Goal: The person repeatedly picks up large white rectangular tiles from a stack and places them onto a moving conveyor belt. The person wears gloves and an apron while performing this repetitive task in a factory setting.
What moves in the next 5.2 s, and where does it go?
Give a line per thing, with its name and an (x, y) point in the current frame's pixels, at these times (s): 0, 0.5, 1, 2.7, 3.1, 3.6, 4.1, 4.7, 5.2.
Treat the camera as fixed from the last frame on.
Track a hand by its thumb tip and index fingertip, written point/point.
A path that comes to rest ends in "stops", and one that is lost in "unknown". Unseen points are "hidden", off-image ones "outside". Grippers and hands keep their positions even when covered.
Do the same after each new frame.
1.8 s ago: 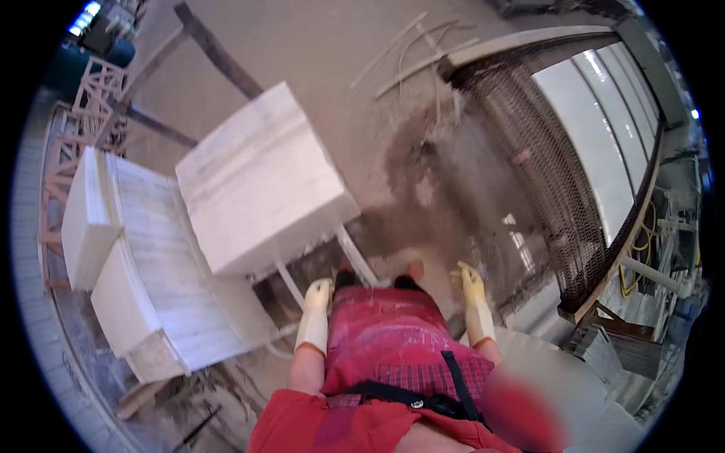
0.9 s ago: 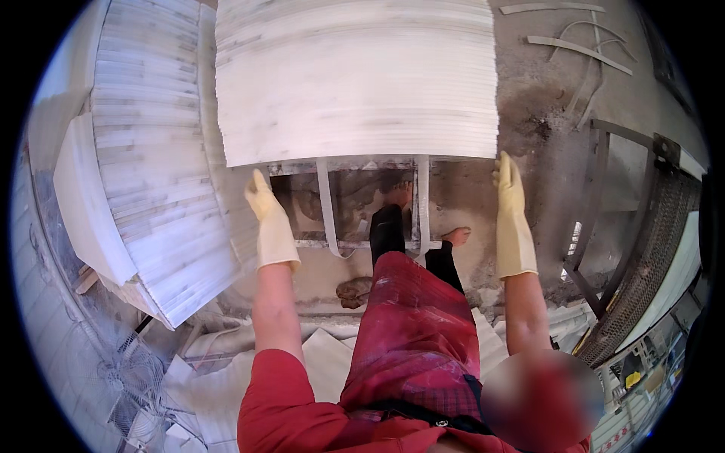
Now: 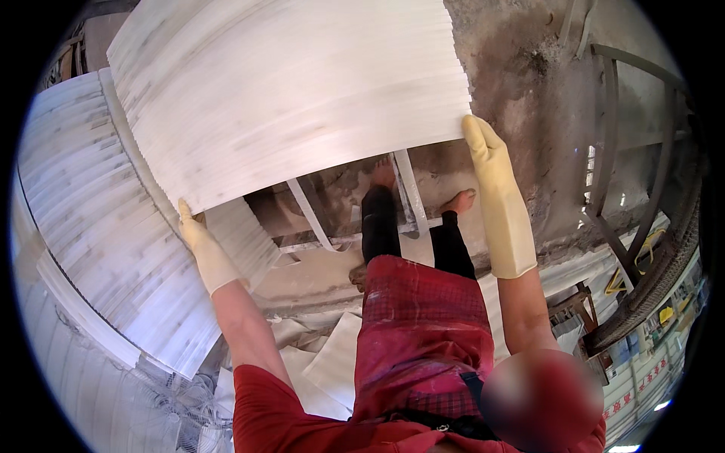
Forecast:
large white rectangular tile: (323, 165) (326, 165) (327, 162) (323, 161) (321, 159) (321, 153) (335, 171) (346, 188) (449, 282)
left hand: (180, 200)/(189, 203) (185, 202)/(189, 204) (184, 201)/(188, 206) (179, 201)/(182, 202) (178, 201)/(181, 204) (177, 202)/(180, 203) (194, 219)/(191, 212) (207, 227)/(210, 218) (262, 275)/(268, 263)
right hand: (466, 122)/(460, 116) (473, 121)/(467, 117) (448, 151)/(466, 121) (472, 121)/(468, 122) (470, 120)/(468, 123) (465, 122)/(466, 128) (462, 152)/(463, 152) (466, 180)/(457, 182) (586, 311)/(573, 316)

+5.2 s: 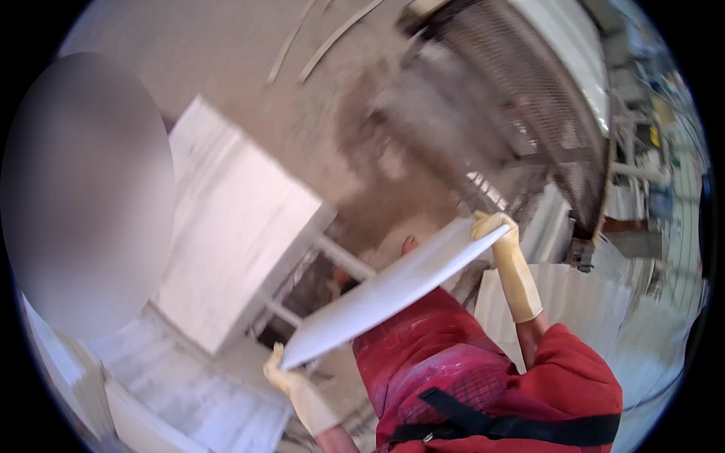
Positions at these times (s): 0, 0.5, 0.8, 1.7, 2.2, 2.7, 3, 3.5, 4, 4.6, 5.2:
large white rectangular tile: (391, 289) (532, 243) (568, 182) (556, 130) (540, 129) (546, 126) (544, 126) (550, 107) (548, 95) stops
left hand: (277, 350)/(279, 344) (308, 242)/(299, 237) (462, 76)/(444, 70) (510, 7)/(481, 7) (434, 70)/(403, 71) (439, 81)/(430, 102) (463, 96)/(447, 110) (478, 61)/(468, 84) (467, 104)/(472, 130) (319, 280)/(327, 282) (249, 336)/(253, 341)
right hand: (488, 218)/(485, 230) (602, 234)/(592, 244) (609, 218)/(609, 222) (617, 188)/(617, 170) (608, 170)/(609, 165) (593, 215)/(578, 218) (575, 211)/(552, 213) (576, 187)/(558, 192) (573, 185)/(557, 198) (455, 205)/(445, 214) (331, 191)/(338, 185)

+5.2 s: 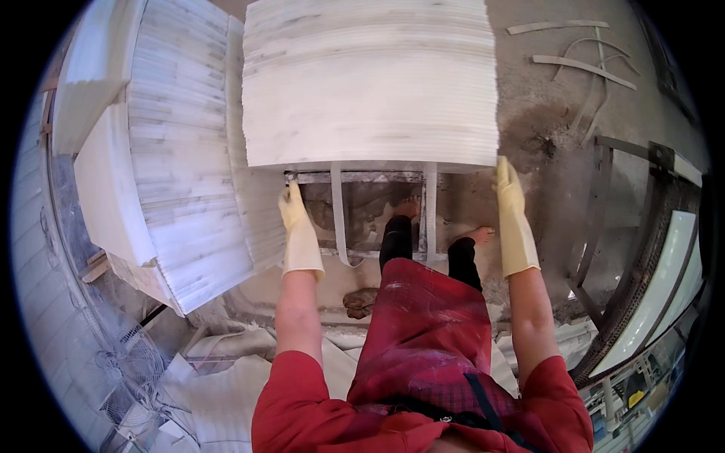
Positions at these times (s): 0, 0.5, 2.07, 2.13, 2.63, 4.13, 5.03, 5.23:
large white rectangular tile: (374, 165) (372, 165) (374, 174) (374, 177) (377, 196) (387, 184) (385, 167) (385, 169)
large white rectangular tile: hidden hidden (374, 164) (374, 166) (382, 177) (394, 168) (390, 159) (390, 161)
left hand: (291, 182)/(286, 187) (256, 153)/(254, 164) (250, 162)/(248, 171) (249, 166)/(247, 173) (245, 185)/(241, 191) (250, 174)/(243, 179) (248, 156)/(242, 164) (247, 157)/(240, 165)
right hand: (502, 162)/(502, 161) (500, 148)/(495, 156) (506, 161)/(490, 158) (505, 165)/(490, 160) (505, 180)/(491, 164) (514, 168)/(500, 154) (510, 153)/(500, 139) (510, 158)/(502, 144)

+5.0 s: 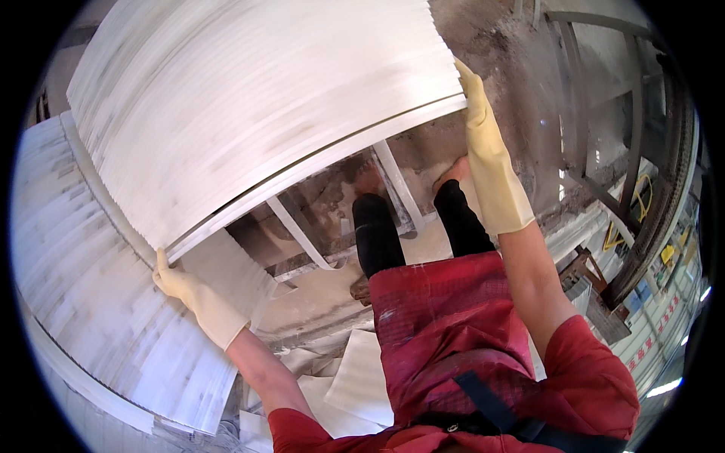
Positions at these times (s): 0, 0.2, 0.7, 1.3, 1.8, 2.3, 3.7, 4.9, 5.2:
large white rectangular tile: (308, 168) (312, 170) (319, 167) (324, 159) (316, 165) (324, 162) (494, 285) (677, 264) (677, 247)
large white rectangular tile: (305, 161) (306, 163) (307, 159) (305, 157) (303, 155) (317, 133) stops
left hand: (159, 248)/(160, 257) (159, 249)/(159, 258) (158, 249)/(158, 257) (157, 247)/(157, 255) (158, 246)/(160, 256) (158, 244)/(159, 253) (256, 304)/(273, 313) unknown
right hand: (478, 75)/(450, 57) (480, 82)/(454, 63) (475, 88)/(458, 63) (453, 94)/(448, 95) (454, 94)/(449, 92) (454, 95)/(449, 95) (622, 234)/(613, 240) (649, 325)/(644, 321) (657, 317)/(657, 303)

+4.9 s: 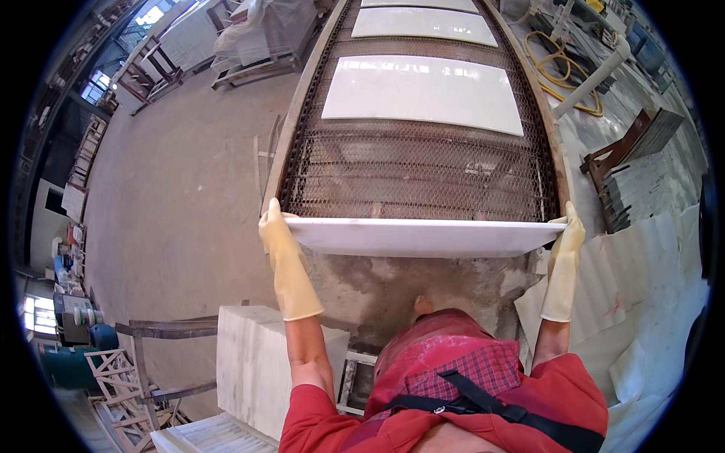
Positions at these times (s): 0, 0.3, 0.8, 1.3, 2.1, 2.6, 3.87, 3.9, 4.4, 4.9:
large white rectangular tile: (421, 236) (424, 217) (423, 214) (414, 210) (420, 199) (415, 165) stops
large white rectangular tile: (331, 360) (331, 360) (331, 360) (331, 360) (331, 360) (331, 360) (331, 360) (336, 383) (348, 380) (362, 385)
left hand: (272, 200)/(289, 211) (283, 160)/(288, 177) (303, 147)/(303, 155) (312, 263)/(320, 258) (323, 231)/(333, 234) (330, 250)/(348, 248) (314, 442)/(320, 443) (312, 443)/(318, 445) (303, 447)/(306, 442) (314, 452)/(318, 449)
right hand: (572, 201)/(558, 218) (571, 174)/(555, 174) (537, 154)/(538, 149) (543, 164)/(540, 157) (498, 264)/(488, 263) (481, 263)/(473, 259) (320, 346)/(316, 330) (320, 345)/(316, 330) (331, 344)/(327, 336) (331, 356)/(334, 356)

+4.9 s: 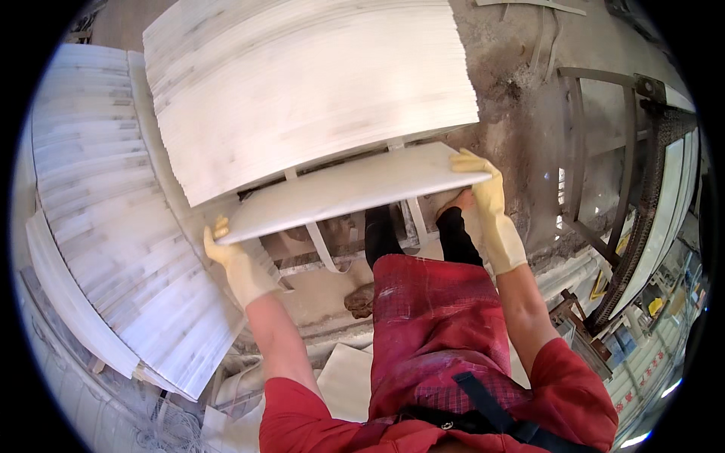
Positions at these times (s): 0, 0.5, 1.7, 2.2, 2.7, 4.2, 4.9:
large white rectangular tile: (349, 190) (418, 243) (580, 264) (625, 252) (630, 241) (611, 221) (614, 227)
left hand: (204, 228)/(216, 230) (256, 280)/(270, 280) (622, 132)/(615, 145) (692, 147)/(682, 154) (689, 147)/(673, 138) (626, 120)/(597, 109) (642, 136)/(611, 111)
right hand: (467, 166)/(460, 168) (561, 228)/(552, 235) (613, 335)/(613, 338) (620, 330)/(623, 329) (619, 326)/(627, 316) (591, 343)/(585, 334) (589, 328)/(574, 313)

